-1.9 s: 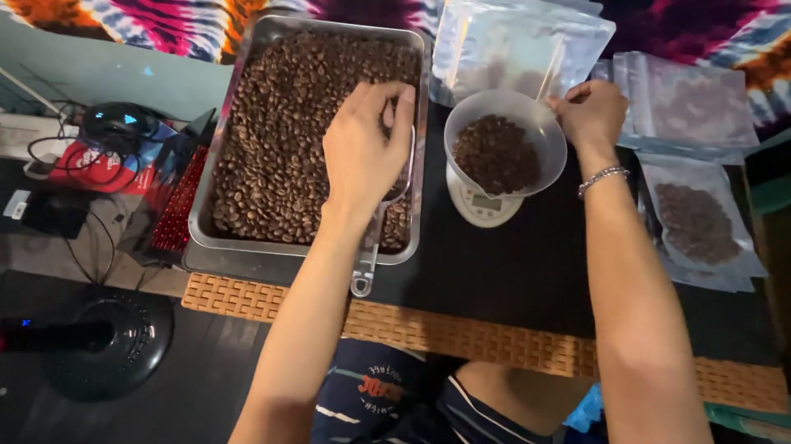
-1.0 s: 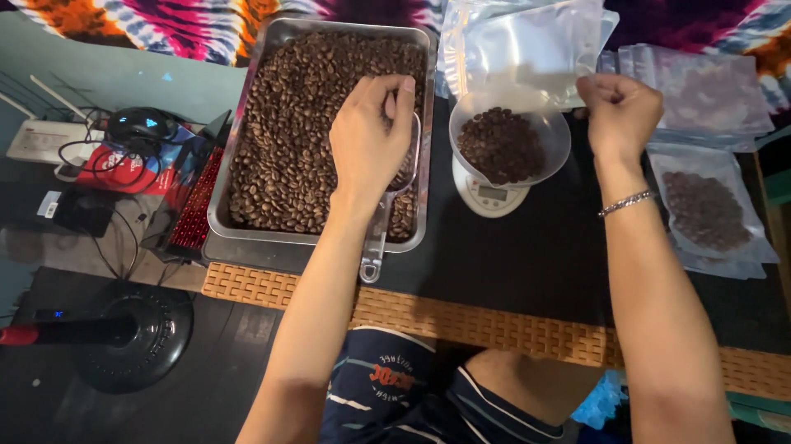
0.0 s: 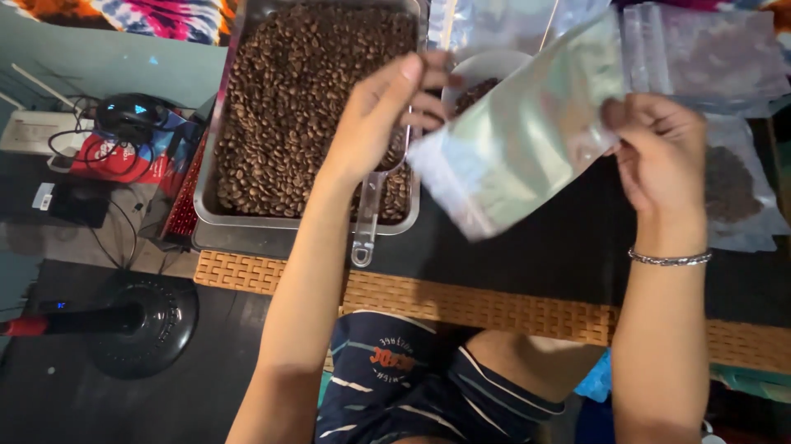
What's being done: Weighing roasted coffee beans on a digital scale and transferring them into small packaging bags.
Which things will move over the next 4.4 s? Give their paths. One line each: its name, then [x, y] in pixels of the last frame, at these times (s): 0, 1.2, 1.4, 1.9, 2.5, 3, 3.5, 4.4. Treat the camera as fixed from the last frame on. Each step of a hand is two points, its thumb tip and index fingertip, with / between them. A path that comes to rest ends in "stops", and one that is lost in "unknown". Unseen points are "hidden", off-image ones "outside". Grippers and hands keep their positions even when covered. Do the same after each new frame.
clear and silver zip pouch: [519, 130] [532, 179] [521, 212] [501, 298] [482, 296] [478, 281] [485, 276] [485, 279]
left hand: [416, 70]/[452, 62] [494, 161]/[500, 109] [488, 159]/[506, 157] [512, 250]/[500, 239] [504, 233]/[494, 227] [496, 234]/[483, 234] [490, 221]/[483, 233] [490, 225]/[479, 241]
right hand: [603, 114]/[623, 134] [500, 261]/[527, 234] [473, 287]/[503, 253] [531, 247]/[545, 207] [511, 235]/[514, 236] [515, 223]/[530, 236] [523, 213]/[531, 219] [521, 223]/[532, 229]

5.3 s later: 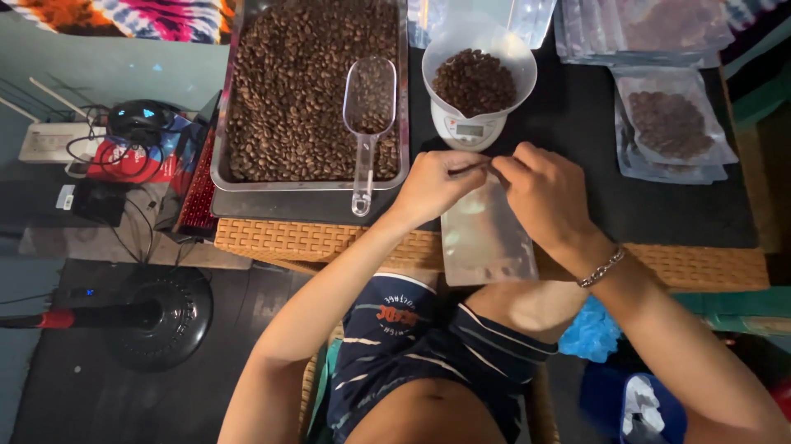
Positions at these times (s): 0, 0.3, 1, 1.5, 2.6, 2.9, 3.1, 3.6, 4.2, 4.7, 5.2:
clear and silver zip pouch: [486, 226] [476, 221] [491, 204] [490, 205] [477, 211] [469, 201] [470, 196] [468, 189] stops
translucent plastic weighing bowl: [478, 72] [478, 72] [478, 72] [478, 72] [478, 72] [478, 72] [478, 72] [478, 74] [502, 60] [504, 55] [511, 55]
left hand: [491, 172]/[493, 158] [480, 156]/[483, 149] [496, 169]/[499, 166] [490, 171]/[495, 172] [461, 133]/[537, 169] [443, 122]/[524, 152] [416, 112]/[518, 148] [432, 107]/[512, 133] [432, 113]/[515, 140] [436, 110]/[521, 138] [436, 108]/[520, 135]
right hand: [497, 167]/[499, 168] [501, 176]/[498, 180] [512, 146]/[519, 148] [466, 108]/[510, 165] [468, 86]/[467, 165] [476, 72]/[463, 136] [514, 46]/[467, 105] [523, 51]/[512, 85] [556, 60]/[538, 58] [563, 54]/[543, 47] [569, 54]/[553, 38]

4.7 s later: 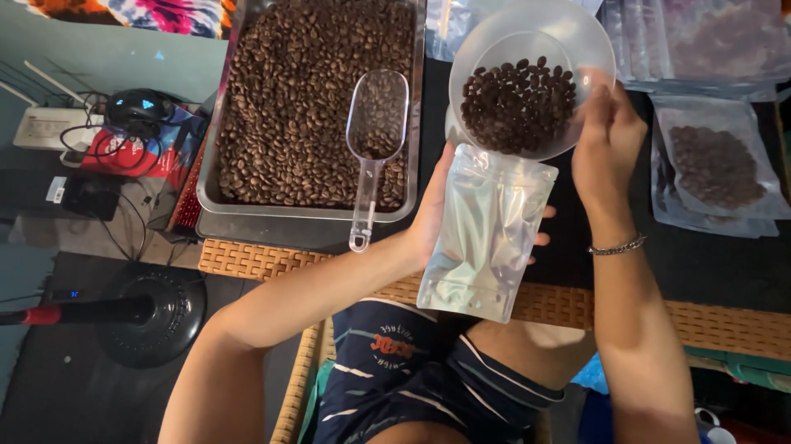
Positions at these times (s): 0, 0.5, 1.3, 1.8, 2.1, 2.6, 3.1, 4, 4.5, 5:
translucent plastic weighing bowl: [531, 80] [541, 83] [536, 85] [542, 81] [546, 80] [553, 83] [553, 89] [555, 92] [557, 96] [560, 100]
left hand: [449, 144]/[546, 182] [450, 142]/[545, 180] [449, 141]/[547, 175] [447, 137]/[546, 171] [454, 133]/[552, 163] stops
right hand: [602, 89]/[578, 77] [612, 94]/[593, 70] [614, 96]/[601, 65] [621, 91]/[611, 58] [623, 90]/[612, 58] [630, 94]/[626, 59] [635, 99]/[632, 59] [634, 100]/[637, 62] [638, 103]/[647, 62] [644, 112]/[650, 73]

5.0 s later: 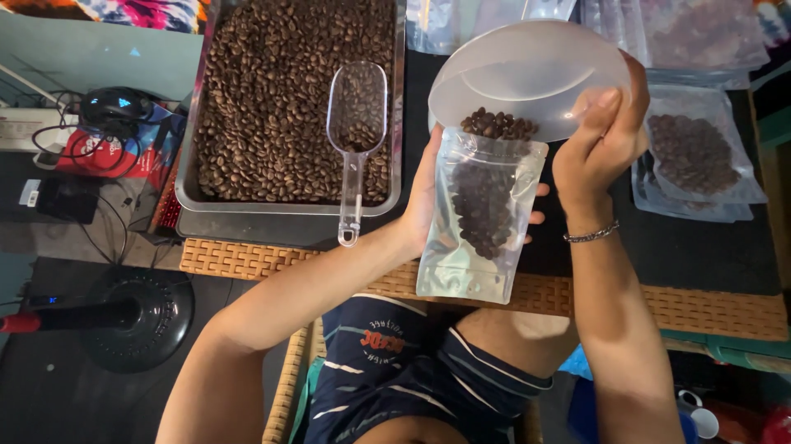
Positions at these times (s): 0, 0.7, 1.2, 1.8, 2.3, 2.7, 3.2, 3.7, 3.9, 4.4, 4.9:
clear and silver zip pouch: [481, 216] [483, 218] [485, 220] [487, 220] [489, 206] [482, 190] [467, 175] [556, 129] [524, 129] [513, 121] [519, 127]
translucent plastic weighing bowl: [530, 83] [534, 98] [543, 107] [573, 53] [485, 82] [478, 80] stops
left hand: [436, 125]/[536, 154] [433, 129]/[534, 150] [437, 132]/[539, 158] [441, 133]/[542, 165] [430, 119]/[512, 132] [412, 111]/[489, 113] [398, 102]/[482, 100] [482, 166]/[497, 135] [515, 184]/[505, 162] [518, 170]/[495, 163] [522, 181]/[496, 170]
right hand: [619, 98]/[624, 59] [626, 122]/[633, 75] [628, 125]/[651, 86] [612, 79]/[620, 55] [544, 85]/[537, 98] [581, 78]/[564, 75] [496, 138]/[508, 141] [590, 95]/[605, 120] [570, 95]/[585, 116] [504, 143]/[518, 140] [529, 124]/[534, 136]

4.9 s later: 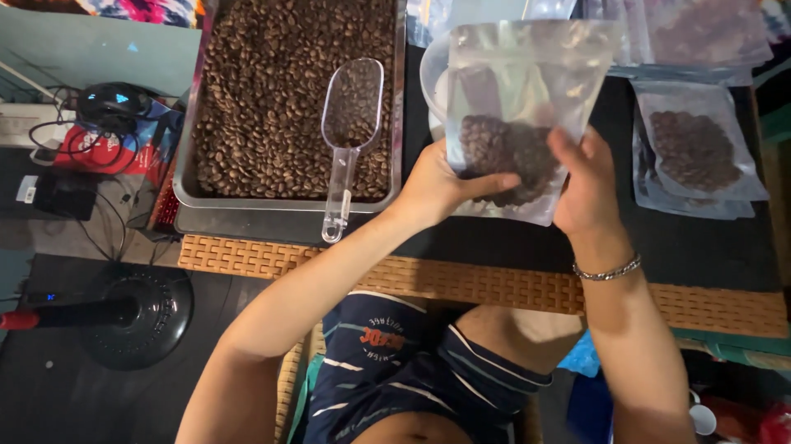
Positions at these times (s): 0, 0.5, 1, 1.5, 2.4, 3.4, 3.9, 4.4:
clear and silver zip pouch: [523, 121] [517, 140] [506, 159] [530, 139] [689, 135] [691, 142] [709, 145] [709, 145]
left hand: [525, 175]/[499, 164] [474, 139]/[480, 166] [480, 129]/[492, 140] [489, 140]/[497, 150] [678, 157]/[661, 126] [717, 172]/[666, 123] unknown
right hand: [533, 118]/[537, 130] [558, 114]/[558, 147] [530, 115]/[533, 140] [554, 104]/[559, 119] [730, 115]/[745, 114] [761, 107]/outside [656, 117]/[667, 100] [588, 44]/[597, 29]

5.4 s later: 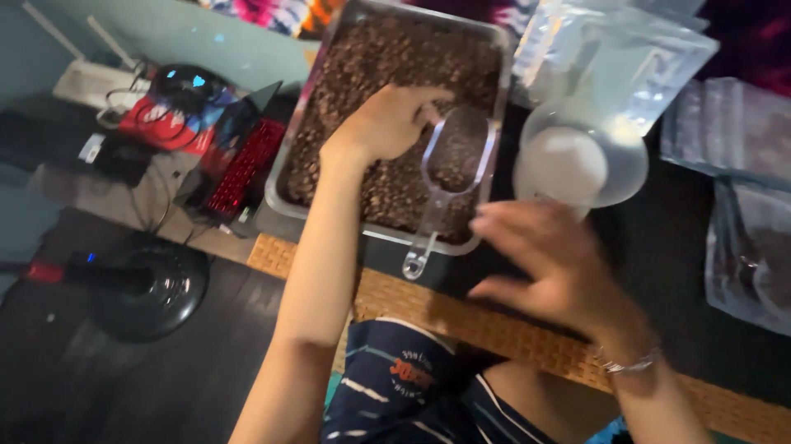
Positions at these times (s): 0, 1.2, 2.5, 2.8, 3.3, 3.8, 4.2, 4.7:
clear plastic scoop: [451, 170] [462, 229] [444, 173] [458, 161] [501, 153] [527, 147] [666, 131] [694, 151]
left hand: [419, 113]/[449, 93] [424, 45]/[425, 41] [420, 89]/[429, 81] [418, 76]/[418, 79] [450, 65]/[457, 103] [480, 69]/[467, 114] [480, 72]/[460, 82] [537, 161]/[541, 136]
right hand: [483, 272]/[499, 217] [495, 264]/[500, 213] [479, 223]/[486, 197] [513, 227]/[514, 198] [599, 219]/[585, 191] [667, 182]/[634, 170] outside outside

